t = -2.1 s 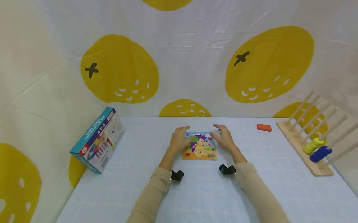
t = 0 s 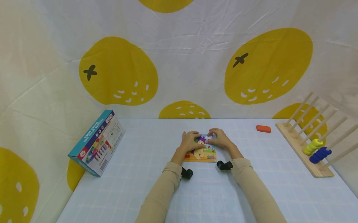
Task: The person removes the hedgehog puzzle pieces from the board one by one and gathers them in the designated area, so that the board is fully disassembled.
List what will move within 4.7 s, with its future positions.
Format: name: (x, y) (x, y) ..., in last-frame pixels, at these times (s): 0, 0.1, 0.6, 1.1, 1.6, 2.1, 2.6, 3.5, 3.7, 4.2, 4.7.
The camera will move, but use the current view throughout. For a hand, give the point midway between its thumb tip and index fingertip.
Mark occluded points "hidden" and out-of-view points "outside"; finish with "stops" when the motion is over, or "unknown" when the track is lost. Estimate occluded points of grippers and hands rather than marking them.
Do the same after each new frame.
puzzle corner piece with pink butterfly and purple spikes: (209, 138) (209, 138) (209, 137) (208, 137) (207, 136) (227, 137) (251, 139) (255, 140) stops
right hand: (207, 140) (207, 140) (207, 139) (208, 139) (209, 134) (229, 134) (253, 135) (256, 139) (254, 140) (256, 138) (228, 137)

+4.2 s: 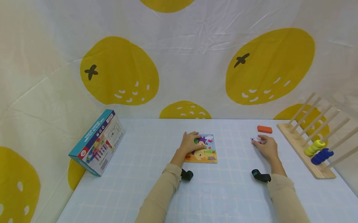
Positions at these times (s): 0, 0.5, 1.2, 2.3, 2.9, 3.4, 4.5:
green and purple puzzle edge piece: (200, 139) (200, 139) (200, 139) (198, 139) (198, 138) (202, 132) (243, 143)
left hand: (204, 142) (202, 143) (194, 145) stops
right hand: (257, 139) (228, 138) (199, 137) (198, 139) (198, 138) (203, 132) (244, 142)

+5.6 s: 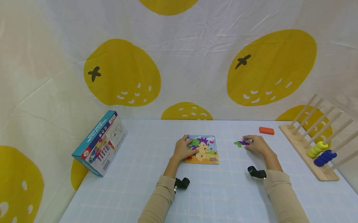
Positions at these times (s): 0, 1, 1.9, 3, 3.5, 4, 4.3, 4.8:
left hand: (195, 146) (195, 146) (195, 146) (194, 147) (193, 152) stops
right hand: (244, 143) (245, 144) (248, 144) (204, 139) (195, 139) stops

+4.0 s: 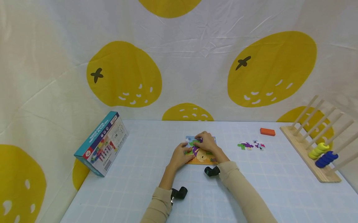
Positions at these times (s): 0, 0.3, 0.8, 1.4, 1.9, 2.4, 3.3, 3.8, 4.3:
blue and green puzzle corner piece: (191, 141) (192, 140) (192, 140) (193, 138) (224, 139) (230, 143) (231, 145) stops
right hand: (194, 142) (194, 142) (194, 142) (199, 135) (227, 135) (233, 141) (233, 143) (234, 143) (227, 139)

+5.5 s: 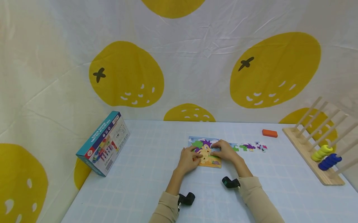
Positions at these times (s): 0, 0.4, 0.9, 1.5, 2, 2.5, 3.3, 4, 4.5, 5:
puzzle edge piece with hedgehog snout and flower: (212, 151) (212, 151) (212, 151) (212, 151) (212, 149) (211, 150) (214, 149) (260, 152) (270, 159) (268, 161)
right hand: (211, 151) (213, 152) (214, 154) (216, 154) (215, 150) (215, 152) (217, 148) (265, 151) (273, 159) (268, 162)

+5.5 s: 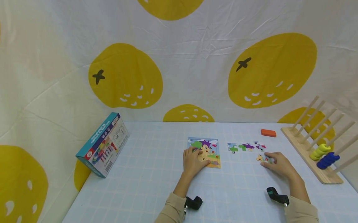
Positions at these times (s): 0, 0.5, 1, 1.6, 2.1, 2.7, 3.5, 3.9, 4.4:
left hand: (206, 158) (206, 158) (205, 158) (204, 159) (202, 161) (199, 160) (199, 160) (199, 160) (201, 164)
right hand: (265, 160) (263, 161) (264, 158) (232, 148) (209, 145) (203, 150) stops

